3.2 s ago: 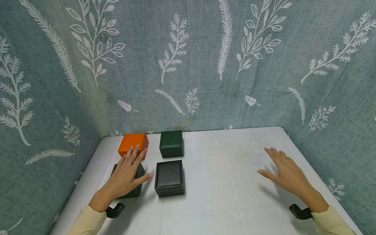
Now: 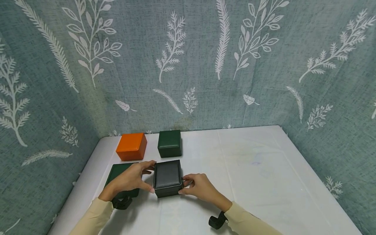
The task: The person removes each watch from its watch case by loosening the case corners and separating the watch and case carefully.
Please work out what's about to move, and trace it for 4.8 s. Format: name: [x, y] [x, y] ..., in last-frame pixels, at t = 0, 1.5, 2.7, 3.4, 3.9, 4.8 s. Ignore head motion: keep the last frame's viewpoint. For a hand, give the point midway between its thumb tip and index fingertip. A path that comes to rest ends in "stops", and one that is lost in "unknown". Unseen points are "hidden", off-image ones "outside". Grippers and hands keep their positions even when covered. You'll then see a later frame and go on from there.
black watch case: [168, 178] [210, 176] [219, 181] stops
left hand: [152, 174] [194, 172] [200, 178] [202, 180] stops
right hand: [176, 185] [215, 185] [227, 182] [224, 178] [223, 178] [221, 176]

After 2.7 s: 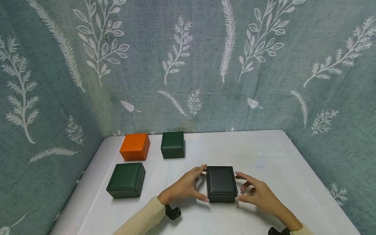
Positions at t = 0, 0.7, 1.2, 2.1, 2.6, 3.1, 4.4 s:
right hand: [230, 185] [228, 180] [226, 181] [224, 179] [225, 176] [225, 170] [230, 163]

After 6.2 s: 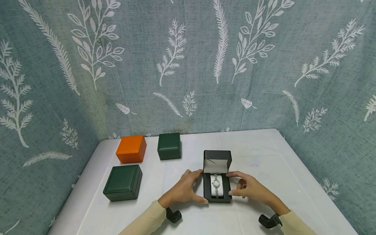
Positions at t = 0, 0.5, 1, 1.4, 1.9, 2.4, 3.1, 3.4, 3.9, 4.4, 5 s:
left hand: [201, 184] [200, 182] [204, 184] [206, 185] [208, 184] [207, 185] [209, 184] [210, 182] [210, 183] [209, 179] [209, 184]

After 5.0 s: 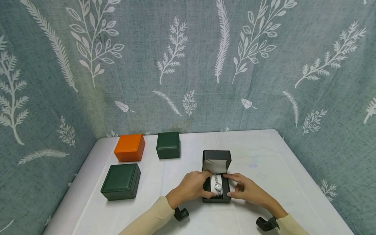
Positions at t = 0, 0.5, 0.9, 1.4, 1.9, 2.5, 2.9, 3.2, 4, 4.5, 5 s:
silver wristwatch: [218, 186] [219, 187] [219, 187] [220, 189] [220, 187] [221, 186] [221, 181] [223, 182] [227, 182] stops
white watch cushion: [216, 185] [216, 186] [217, 186] [216, 186] [217, 186] [216, 185] [216, 180] [218, 181] [224, 180] stops
left hand: [209, 184] [208, 186] [208, 186] [208, 182] [208, 187] [209, 184] [209, 179] [212, 180] [217, 179] [214, 179] [212, 179]

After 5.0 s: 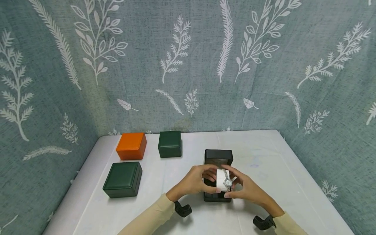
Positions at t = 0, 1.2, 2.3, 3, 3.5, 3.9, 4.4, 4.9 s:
silver wristwatch: [227, 181] [229, 180] [235, 181] [237, 180] [245, 180] [252, 180] stops
right hand: [219, 178] [220, 178] [224, 178] [227, 177] [235, 178] [242, 177] stops

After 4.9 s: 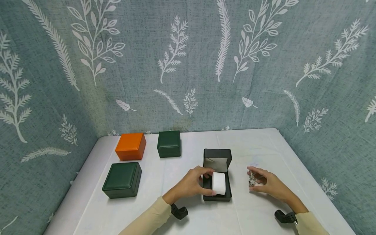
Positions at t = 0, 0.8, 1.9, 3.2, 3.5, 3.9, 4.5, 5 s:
left hand: [210, 181] [210, 182] [209, 182] [209, 182] [209, 182] [209, 183] [209, 182] [202, 179]
right hand: [243, 177] [243, 179] [238, 178] [223, 183] stops

